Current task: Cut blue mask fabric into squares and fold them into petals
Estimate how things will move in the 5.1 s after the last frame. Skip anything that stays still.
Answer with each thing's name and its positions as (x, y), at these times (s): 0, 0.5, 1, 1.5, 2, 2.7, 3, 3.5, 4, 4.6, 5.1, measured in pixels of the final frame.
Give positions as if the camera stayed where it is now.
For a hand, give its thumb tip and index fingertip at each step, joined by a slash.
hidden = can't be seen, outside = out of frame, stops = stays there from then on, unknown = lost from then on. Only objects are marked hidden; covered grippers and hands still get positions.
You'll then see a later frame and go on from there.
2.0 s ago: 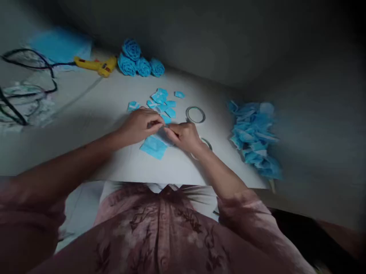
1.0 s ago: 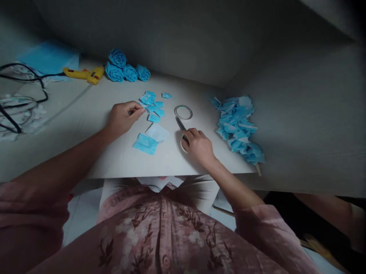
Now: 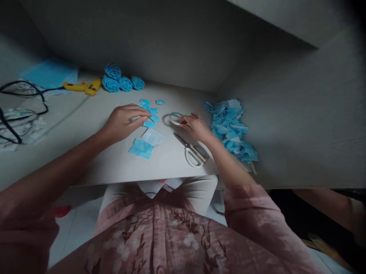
white-handled scissors: (192, 151) (192, 151) (186, 148) (180, 139) (157, 116) (153, 120) (152, 123) (152, 123) (156, 118) (144, 144) (154, 123)
thin white tape roll: (178, 119) (165, 107) (139, 112) (146, 111) (140, 110) (138, 111) (141, 115) (147, 116) (148, 113) (147, 114) (135, 112)
left hand: (149, 118)/(150, 121) (168, 115)/(173, 117) (137, 109)/(142, 112) (138, 100)/(140, 113) (129, 98)/(136, 116) (127, 96)/(139, 116) (134, 102)/(141, 119) (142, 117)/(149, 128) (147, 122)/(146, 128) (142, 116)/(141, 125) (126, 97)/(131, 120)
right hand: (180, 124)/(179, 125) (166, 119)/(163, 118) (196, 155)/(190, 147) (183, 145)/(185, 126) (172, 125)/(152, 117) (175, 118)/(147, 136) (168, 120)/(144, 139) (164, 121)/(144, 139) (168, 118)/(150, 136) (149, 151)/(139, 152) (168, 121)/(147, 142)

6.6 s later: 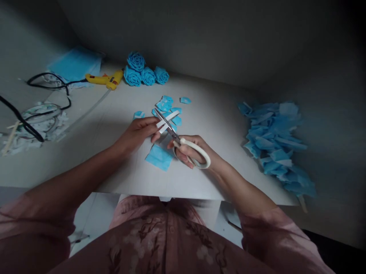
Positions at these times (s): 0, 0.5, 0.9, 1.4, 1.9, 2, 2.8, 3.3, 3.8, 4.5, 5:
white-handled scissors: (181, 143) (177, 153) (182, 144) (182, 145) (181, 148) (181, 148) (187, 145) (174, 156) (161, 183) (186, 141) (186, 142)
thin white tape roll: (169, 119) (162, 118) (160, 116) (168, 121) (168, 120) (167, 120) (167, 120) (160, 129) (154, 124) (155, 115) (156, 115)
left hand: (164, 124)/(156, 137) (158, 117)/(160, 126) (157, 109)/(160, 124) (161, 119)/(152, 141) (159, 128)/(162, 141) (159, 128)/(165, 140) (153, 110)/(164, 138) (164, 126)/(158, 139) (158, 116)/(156, 129) (153, 116)/(163, 114) (152, 117)/(162, 116)
right hand: (178, 146)/(170, 149) (182, 166)/(164, 158) (193, 138)/(168, 155) (193, 139)/(170, 156) (192, 144)/(169, 160) (191, 144)/(169, 160) (198, 141)/(174, 158) (176, 163)/(160, 166) (160, 196)/(159, 183) (202, 130)/(170, 147) (195, 134)/(171, 152)

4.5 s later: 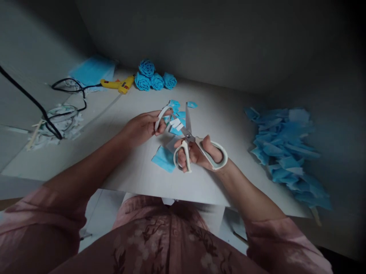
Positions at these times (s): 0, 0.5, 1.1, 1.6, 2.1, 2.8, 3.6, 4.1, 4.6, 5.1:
white-handled scissors: (193, 144) (192, 144) (190, 146) (190, 146) (187, 147) (186, 146) (192, 145) (194, 149) (199, 135) (274, 159)
thin white tape roll: (164, 118) (164, 118) (165, 117) (174, 122) (176, 124) (178, 128) (179, 129) (180, 129) (200, 126) (215, 123)
left hand: (161, 118)/(171, 118) (161, 119)/(170, 119) (160, 108)/(165, 120) (169, 119)/(172, 131) (171, 123)/(169, 134) (176, 133)/(173, 139) (174, 139)/(160, 144) (171, 129)/(168, 141) unknown
right hand: (208, 134)/(176, 149) (202, 137)/(177, 154) (200, 138)/(175, 156) (199, 139)/(173, 155) (198, 142)/(167, 155) (196, 140)/(166, 154) (199, 138)/(174, 154) (203, 145)/(175, 159) (204, 149)/(181, 125) (260, 147)/(245, 150)

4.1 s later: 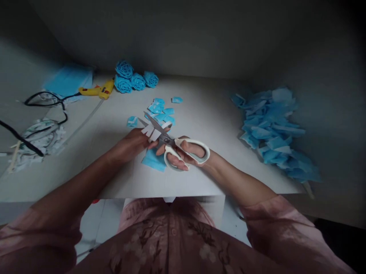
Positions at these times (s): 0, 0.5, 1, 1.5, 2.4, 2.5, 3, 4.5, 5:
white-handled scissors: (176, 145) (187, 131) (252, 143) (210, 146) (195, 151) stops
thin white tape roll: (164, 127) (186, 120) (201, 116) stops
folded blue fabric petal: (133, 122) (133, 122) (133, 122) (133, 122) (133, 122) (133, 122) (133, 122) (154, 132) (151, 129)
right hand: (185, 139)/(162, 158) (183, 144)/(161, 123) (242, 133)/(230, 138) (211, 141)/(206, 145) (184, 135)/(178, 132) (174, 133)/(168, 131) (156, 130)/(151, 127) (151, 135)/(165, 141) (149, 138)/(161, 143)

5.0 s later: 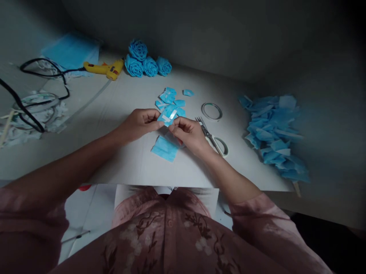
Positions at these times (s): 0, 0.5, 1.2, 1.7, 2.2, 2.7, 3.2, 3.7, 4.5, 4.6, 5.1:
folded blue fabric petal: (168, 116) (153, 96) (140, 101) (151, 110) (178, 96) (199, 93) (197, 92) (194, 92) (184, 98) (171, 102) (155, 110)
left hand: (164, 124)/(158, 126) (148, 103)/(144, 109) (135, 101)/(137, 103) (141, 108)/(141, 111) (146, 100)/(145, 109) (146, 100)/(144, 109) (144, 99)/(144, 108) (143, 100)/(143, 109) (151, 107)/(151, 107) (156, 112)/(159, 106) (151, 113)/(148, 113)
right hand: (165, 126)/(173, 132) (197, 99)/(188, 100) (199, 99)/(193, 99) (150, 115)/(153, 112) (187, 93)/(188, 95) (204, 97)/(198, 99) (201, 95)/(196, 94) (200, 94)/(198, 91) (190, 95)/(190, 88) (176, 101)/(177, 90) (173, 96)/(171, 90)

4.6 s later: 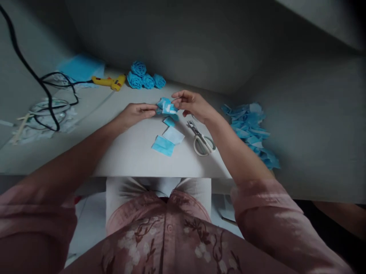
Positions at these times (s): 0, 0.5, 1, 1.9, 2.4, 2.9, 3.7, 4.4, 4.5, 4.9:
folded blue fabric petal: (168, 107) (155, 114) (149, 111) (147, 106) stops
fabric square with white and blue sides: (174, 135) (174, 135) (174, 135) (174, 135) (174, 135) (174, 135) (178, 129) (173, 124) stops
left hand: (157, 114)/(158, 110) (152, 116)/(148, 117) (144, 109)/(144, 113) (136, 99)/(137, 98) (128, 98)/(134, 94) (149, 98)/(149, 99) (163, 137)/(166, 141) (169, 123)/(162, 125) (167, 121)/(160, 124) (166, 119)/(168, 119)
right hand: (173, 106)/(172, 98) (170, 102)/(168, 98) (207, 138)/(202, 133) (209, 142)/(201, 137) unknown

